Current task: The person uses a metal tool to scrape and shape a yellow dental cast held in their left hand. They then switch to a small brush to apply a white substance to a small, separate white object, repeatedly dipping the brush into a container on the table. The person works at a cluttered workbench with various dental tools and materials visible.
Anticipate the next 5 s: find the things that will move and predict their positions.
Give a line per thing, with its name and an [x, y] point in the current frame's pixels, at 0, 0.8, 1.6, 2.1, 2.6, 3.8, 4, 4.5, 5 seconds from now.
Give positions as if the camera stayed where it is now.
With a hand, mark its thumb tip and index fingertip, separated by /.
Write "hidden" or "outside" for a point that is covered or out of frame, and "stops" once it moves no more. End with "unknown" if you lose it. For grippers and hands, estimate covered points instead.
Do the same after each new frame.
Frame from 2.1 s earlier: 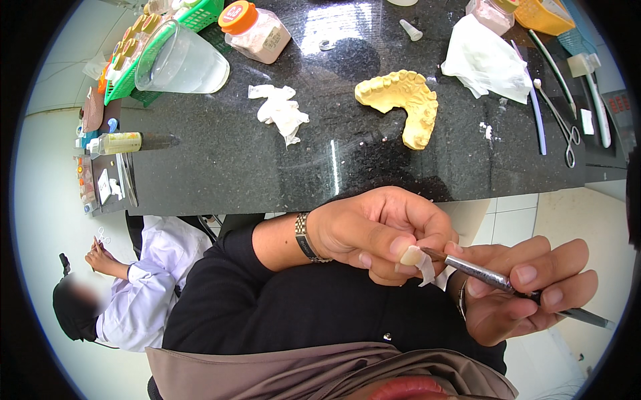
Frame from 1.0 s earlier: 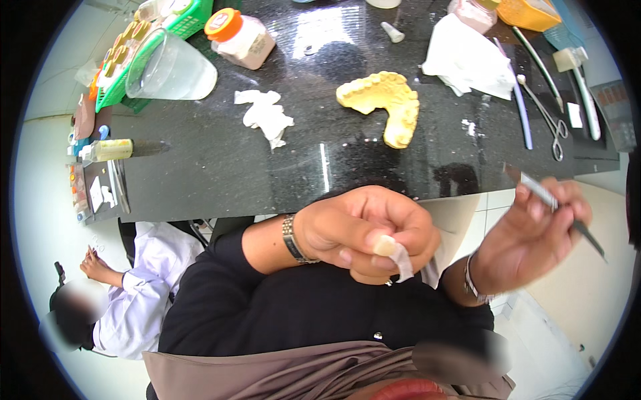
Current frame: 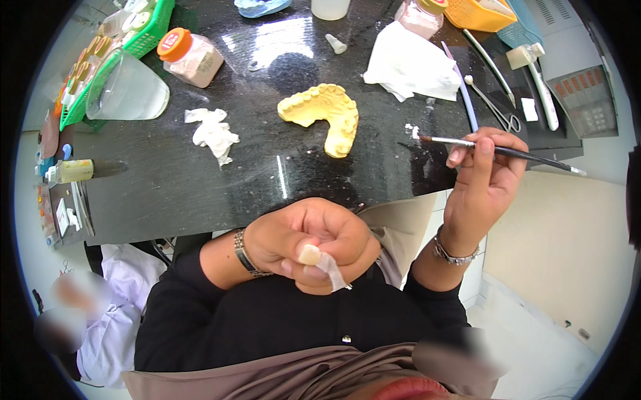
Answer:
small tooth crown with tissue strip: [311, 255] [320, 245] [311, 252] [318, 251] [335, 251] [343, 254] [342, 254] [338, 254] [334, 259]
thin black-handled brush: [501, 150] [429, 301] [412, 312] [420, 309] [508, 208] [525, 164] [520, 161] [512, 148] [510, 148]
left hand: [305, 244]/[312, 266] [311, 236]/[323, 253] [300, 239]/[305, 258] [310, 235]/[305, 257] [326, 242]/[334, 255] [338, 244]/[342, 259] [334, 245]/[342, 258] [329, 244]/[338, 259] [323, 246]/[334, 264]
right hand: [483, 142]/[495, 139] [425, 320]/[453, 298] [410, 333]/[442, 312] [417, 323]/[446, 309] [510, 215]/[526, 201] [506, 143]/[513, 138] [506, 146]/[514, 141] [482, 139]/[500, 135] unknown

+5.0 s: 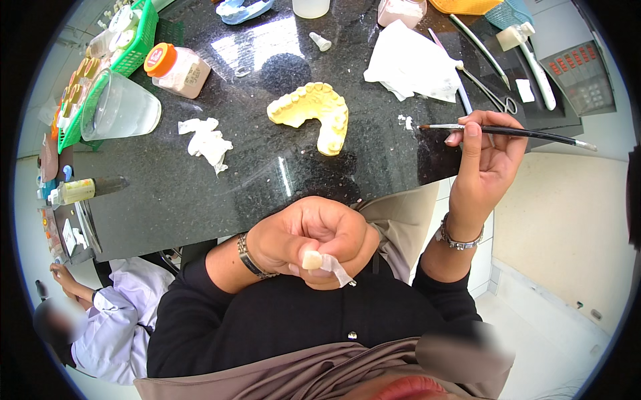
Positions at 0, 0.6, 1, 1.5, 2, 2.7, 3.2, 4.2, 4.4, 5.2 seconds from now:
small tooth crown with tissue strip: [314, 260] [314, 260] [314, 261] [319, 254] [335, 229] [339, 235] [348, 245] [347, 265] [346, 267] [354, 272]
thin black-handled brush: [505, 130] [503, 131] [501, 131] [500, 155] [418, 303] [402, 301] [437, 289] [441, 304] [441, 304] [450, 305]
left hand: [296, 246]/[317, 264] [298, 247]/[318, 265] [299, 249]/[317, 265] [309, 244]/[323, 259] [328, 223]/[337, 229] [327, 226]/[344, 227] [342, 241]/[349, 235] [333, 266]/[349, 253] [330, 268]/[347, 255] [340, 272]/[356, 260]

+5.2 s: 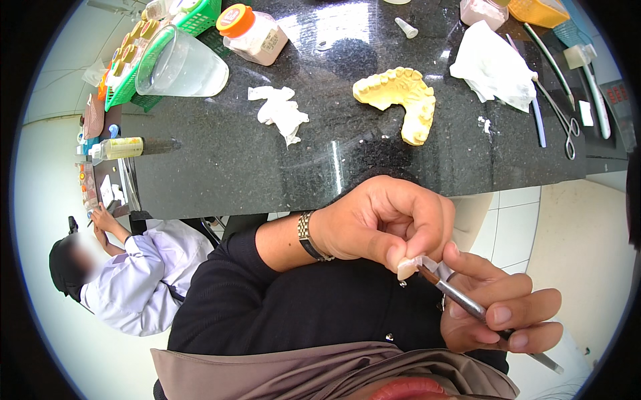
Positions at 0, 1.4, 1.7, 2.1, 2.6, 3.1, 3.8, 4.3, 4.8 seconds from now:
thin black-handled brush: [493, 322] [500, 311] [499, 312] [500, 311] [508, 306] [506, 308] [505, 306] [505, 307] [502, 311]
left hand: [394, 264]/[409, 256] [374, 265]/[398, 261] [373, 267]/[397, 262] [373, 266]/[400, 261] [382, 269]/[400, 266] [386, 269]/[400, 266] [387, 265]/[402, 265] [390, 269]/[402, 265] [382, 265]/[398, 261]
right hand: [479, 335]/[514, 324] [485, 327]/[525, 305] [485, 329]/[524, 306] [484, 329]/[525, 304] [502, 319]/[533, 294] [495, 323]/[534, 295] [496, 320]/[533, 295] [493, 323]/[534, 295] [494, 330]/[530, 307]

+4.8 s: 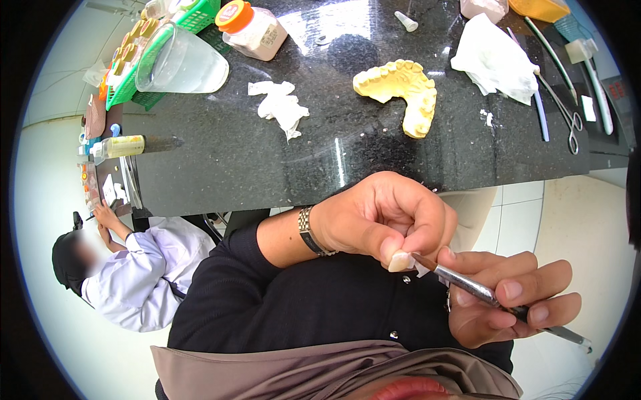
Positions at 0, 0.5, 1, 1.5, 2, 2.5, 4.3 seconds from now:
small tooth crown with tissue strip: [402, 261] [403, 263] [405, 263] [372, 268] [301, 333] [365, 390] [458, 181]
thin black-handled brush: [506, 305] [507, 306] [509, 308] [536, 291] [519, 341] [580, 245] [568, 158]
left hand: [386, 258]/[401, 255] [387, 255]/[404, 255] [386, 253]/[405, 255] [364, 256]/[375, 275] [294, 328]/[308, 338] [355, 388]/[365, 379] [439, 185]/[443, 171]
right hand: [497, 324]/[534, 301] [501, 323]/[537, 300] [504, 324]/[537, 301] [534, 304]/[553, 274] [511, 349]/[540, 329] [575, 225]/[591, 226] [551, 145]/[567, 143]

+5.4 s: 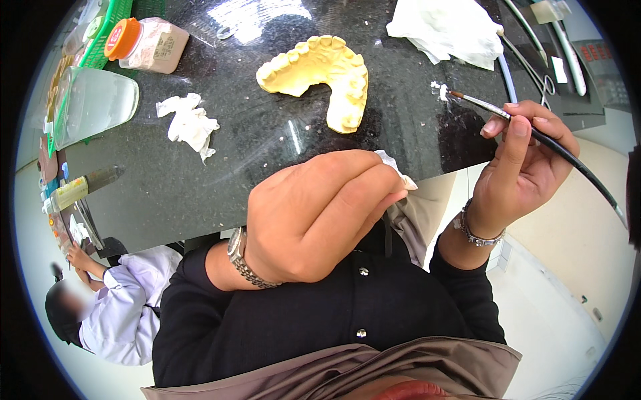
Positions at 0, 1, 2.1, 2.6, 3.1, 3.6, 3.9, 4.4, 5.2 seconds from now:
small tooth crown with tissue strip: hidden [401, 181] [263, 362] [238, 368] [270, 354] [276, 376] [273, 380] [277, 388] outside
thin black-handled brush: [544, 138] [542, 124] outside outside outside outside outside outside outside
right hand: [522, 123]/[543, 121] [523, 115]/[537, 106] outside/[538, 389] outside outside outside outside outside outside

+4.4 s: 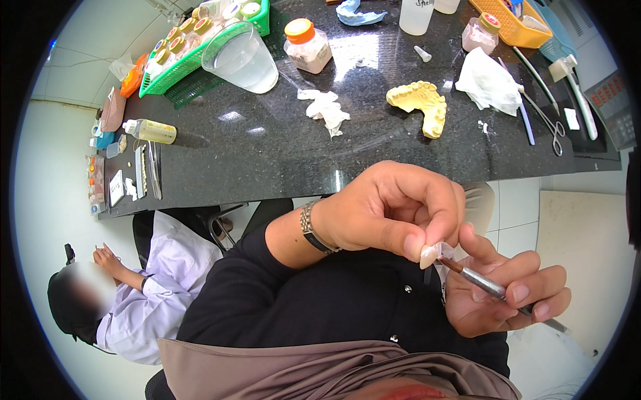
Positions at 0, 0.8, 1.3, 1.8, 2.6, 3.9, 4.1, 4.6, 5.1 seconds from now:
small tooth crown with tissue strip: [430, 255] [424, 269] [422, 271] [421, 273] [402, 263] [445, 283] [441, 300] stops
thin black-handled brush: [511, 298] [500, 322] [499, 321] [501, 322] [561, 115] [555, 304] [539, 331] [501, 353] [497, 351]
large white tissue: [488, 81] [488, 81] [488, 81] [488, 81] [488, 81] [488, 293] [484, 299] [450, 315] [454, 310]
left hand: [415, 254]/[432, 244] [407, 270]/[422, 254] [404, 269]/[422, 258] [403, 274]/[421, 260] [383, 265]/[398, 247] [437, 286]/[434, 266] [434, 304]/[435, 281] [435, 306]/[438, 287] [437, 302]/[442, 285]
right hand: [501, 310]/[534, 295] [483, 334]/[520, 320] [481, 337]/[519, 323] [485, 336]/[519, 323] [550, 99]/[545, 88] [489, 296]/[515, 272] [473, 300]/[506, 288] [441, 303]/[457, 330] [440, 298]/[452, 324]

